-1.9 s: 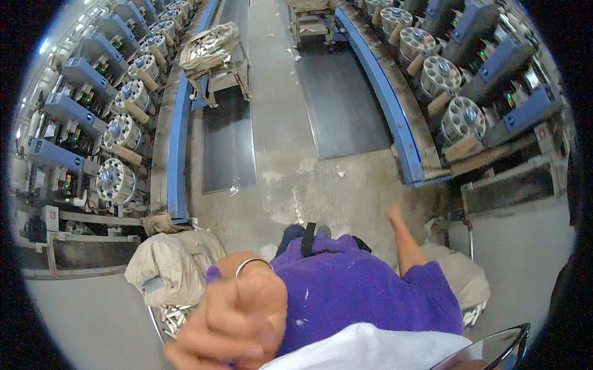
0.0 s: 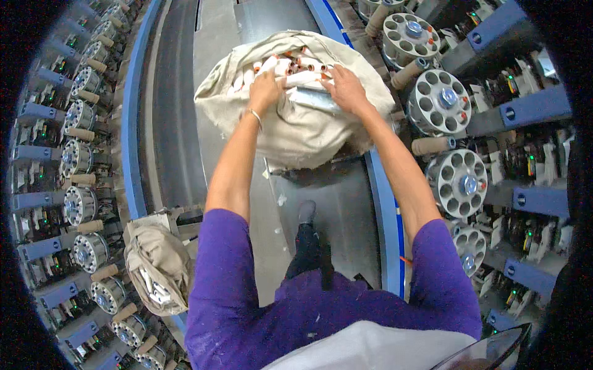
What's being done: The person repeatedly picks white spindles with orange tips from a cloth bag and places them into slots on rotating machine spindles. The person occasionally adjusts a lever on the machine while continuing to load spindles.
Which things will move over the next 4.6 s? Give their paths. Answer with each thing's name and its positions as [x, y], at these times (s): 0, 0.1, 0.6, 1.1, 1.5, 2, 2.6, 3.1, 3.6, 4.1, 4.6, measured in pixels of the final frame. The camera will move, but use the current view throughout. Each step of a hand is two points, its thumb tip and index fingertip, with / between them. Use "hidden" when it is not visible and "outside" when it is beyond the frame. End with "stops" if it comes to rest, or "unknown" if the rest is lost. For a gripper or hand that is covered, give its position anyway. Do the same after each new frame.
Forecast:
large cloth bag of spindles: [295, 100] [294, 98] [295, 111] [313, 164] [324, 223] [340, 205] stops
bunch of white orange-tipped spindles: hidden hidden hidden hidden hidden [301, 258] [303, 286] [284, 261] [275, 248] [449, 350] [458, 319]
white orange-tipped spindle: hidden hidden hidden [323, 176] [323, 176] [331, 264] [449, 261] [446, 290] [466, 352] [460, 300] [453, 287]
left hand: [288, 80]/[281, 69] [288, 92]/[283, 75] [287, 127]/[291, 113] [296, 205]/[299, 196] [305, 288]/[299, 287] [316, 277]/[319, 271] [335, 267]/[324, 263] [302, 279]/[299, 271] [277, 270]/[273, 260] [477, 337]/[470, 326] [484, 295]/[476, 298]
right hand: [325, 82]/[331, 73] [316, 95]/[328, 93] [311, 131]/[325, 125] [326, 200]/[332, 180] [346, 263]/[343, 226] [330, 271]/[325, 267] [447, 270]/[452, 258] [447, 293]/[447, 279] [459, 350]/[461, 339] [465, 333]/[468, 319] [468, 336]/[466, 336]

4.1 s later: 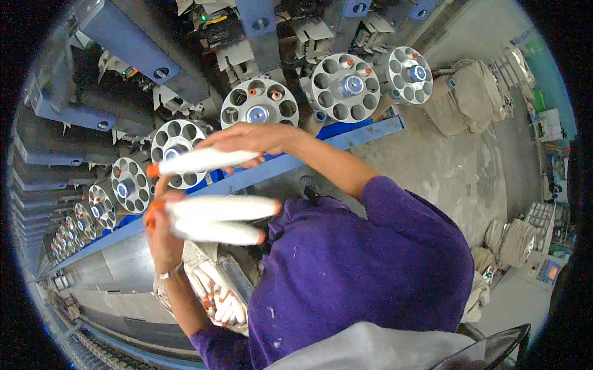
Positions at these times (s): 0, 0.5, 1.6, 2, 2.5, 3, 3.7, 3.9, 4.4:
bunch of white orange-tipped spindles: [215, 218] [212, 182] [152, 200] [156, 207] [178, 154] [165, 153] [155, 175] [161, 184] [214, 134]
left hand: [157, 207]/[177, 189] [155, 173]/[172, 166] [111, 218]/[119, 208] [115, 216]/[122, 207] [151, 160]/[153, 157] [117, 147]/[121, 149] [106, 185]/[110, 181] [108, 184]/[118, 179] [192, 144]/[199, 142]
right hand: [225, 146]/[209, 149] [272, 87]/[268, 98] [176, 188]/[175, 184] [307, 84]/[307, 77] [217, 104]/[217, 109] [152, 145]/[149, 135] [164, 193]/[155, 178] [204, 139]/[204, 140] [199, 100]/[202, 101]

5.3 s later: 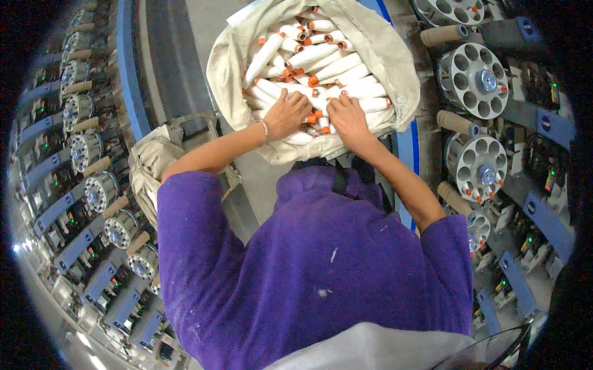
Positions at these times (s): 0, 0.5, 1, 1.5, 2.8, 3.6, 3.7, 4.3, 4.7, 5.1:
bunch of white orange-tipped spindles: [278, 92] [260, 89] [251, 108] [316, 120] [450, 298] [437, 312] [438, 308] [453, 321] [462, 321] [466, 325]
pair of white orange-tipped spindles: hidden [332, 106] [335, 103] [447, 183] [450, 312] [439, 322] hidden hidden hidden hidden
left hand: [300, 123]/[308, 109] [269, 64]/[269, 60] [289, 122]/[288, 119] [355, 84]/[350, 95] [467, 313]/[467, 309] [448, 321]/[450, 318] [448, 315]/[451, 311] [462, 337]/[458, 334] [479, 329]/[474, 328] [481, 334]/[476, 332]
right hand: [335, 118]/[331, 112] [330, 109]/[329, 100] [334, 107]/[336, 92] [466, 181]/[472, 157] [423, 316]/[428, 305] [412, 333]/[410, 330] [414, 332]/[412, 329] [444, 327]/[447, 322] [436, 319]/[441, 313] [422, 323]/[424, 320]

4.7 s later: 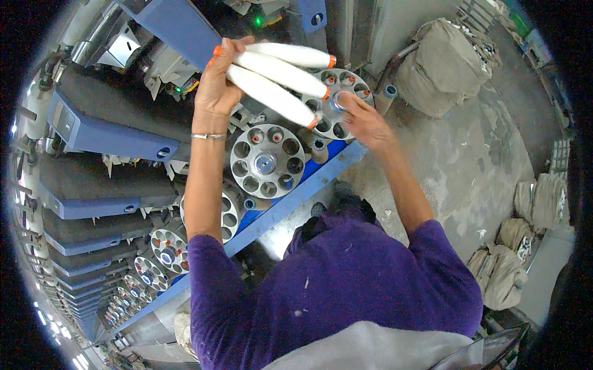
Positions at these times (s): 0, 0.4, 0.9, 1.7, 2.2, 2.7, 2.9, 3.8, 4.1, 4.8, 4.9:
bunch of white orange-tipped spindles: [276, 78] [262, 70] [296, 82] [334, 104] [361, 118] stops
bunch of white orange-tipped spindles: hidden hidden hidden hidden hidden hidden hidden [217, 358] [238, 346] [228, 366] [226, 357]
pair of white orange-tipped spindles: hidden hidden hidden hidden hidden hidden hidden [220, 317] [218, 312] [230, 324] [228, 326]
left hand: [223, 40]/[239, 50] [198, 45]/[220, 51] [232, 54]/[250, 57] [325, 67]/[333, 79] [370, 103]/[372, 100] [272, 164]/[271, 154] [287, 248]/[285, 243] outside/[212, 366] [221, 329]/[222, 331] [208, 363]/[214, 361] [206, 351]/[213, 351]
right hand: [351, 100]/[339, 96] [392, 99]/[385, 97] [360, 121]/[355, 125] [408, 122]/[405, 131] [396, 66]/[391, 70] [363, 71]/[362, 53] [311, 138]/[304, 124] [222, 323]/[223, 318] [227, 317]/[225, 314] [228, 325]/[226, 324] [226, 327]/[225, 326]

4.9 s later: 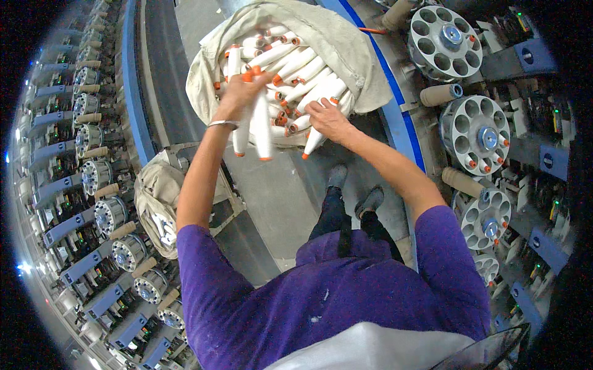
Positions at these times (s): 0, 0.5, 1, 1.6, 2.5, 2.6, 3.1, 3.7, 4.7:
bunch of white orange-tipped spindles: [254, 118] [243, 96] [271, 60] [366, 186] [459, 264] [463, 259] [485, 227] [492, 234] [473, 292]
pair of white orange-tipped spindles: [320, 128] [345, 94] [443, 123] [468, 227] [475, 298] [479, 293] [502, 261] [506, 270] hidden
left hand: [269, 77]/[263, 86] [277, 79]/[270, 80] [266, 25]/[265, 25] [450, 183]/[440, 188] [495, 293]/[494, 287] [500, 285]/[498, 282] [522, 240]/[518, 237] [527, 253]/[524, 249] [478, 298]/[483, 294]
right hand: [317, 122]/[319, 119] [330, 104]/[337, 89] [420, 120]/[440, 105] [466, 234]/[467, 219] [473, 301]/[466, 290] [470, 302]/[464, 292] [463, 281]/[462, 277] [461, 284]/[463, 279] [457, 325]/[458, 321]

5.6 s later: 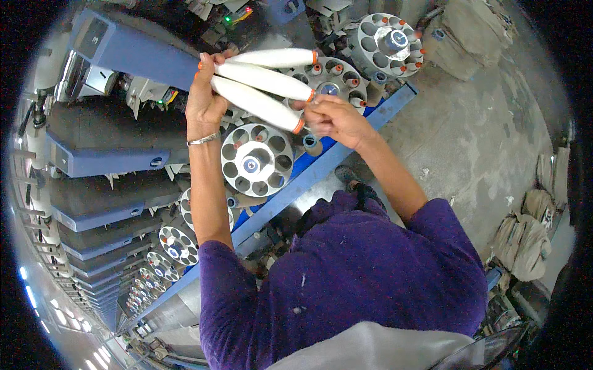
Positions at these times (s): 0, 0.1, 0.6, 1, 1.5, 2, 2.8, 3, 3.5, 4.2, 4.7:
bunch of white orange-tipped spindles: [262, 83] [254, 83] [262, 80] [269, 91] [333, 112] [238, 199] [238, 199] [238, 199] hidden hidden hidden
bunch of white orange-tipped spindles: hidden hidden hidden hidden hidden hidden hidden hidden [239, 331] [269, 323] [267, 337]
white orange-tipped spindle: hidden hidden hidden hidden hidden hidden hidden hidden [256, 302] [232, 302] [239, 301]
left hand: [203, 54]/[217, 61] [194, 59]/[209, 64] [196, 66]/[210, 68] [212, 56]/[233, 64] [349, 113]/[345, 108] [363, 113]/[373, 119] [248, 326]/[244, 324] [243, 312]/[240, 312] [239, 335]/[239, 334] [266, 335]/[266, 331] [258, 323]/[259, 321]
right hand: [318, 113]/[310, 114] [337, 104]/[344, 111] [334, 132]/[343, 138] [370, 99]/[364, 93] [367, 141]/[366, 152] [368, 61]/[367, 55] [239, 208]/[234, 205] [243, 291]/[241, 292] [245, 299]/[243, 295] [235, 310]/[234, 304] [240, 308]/[241, 304]

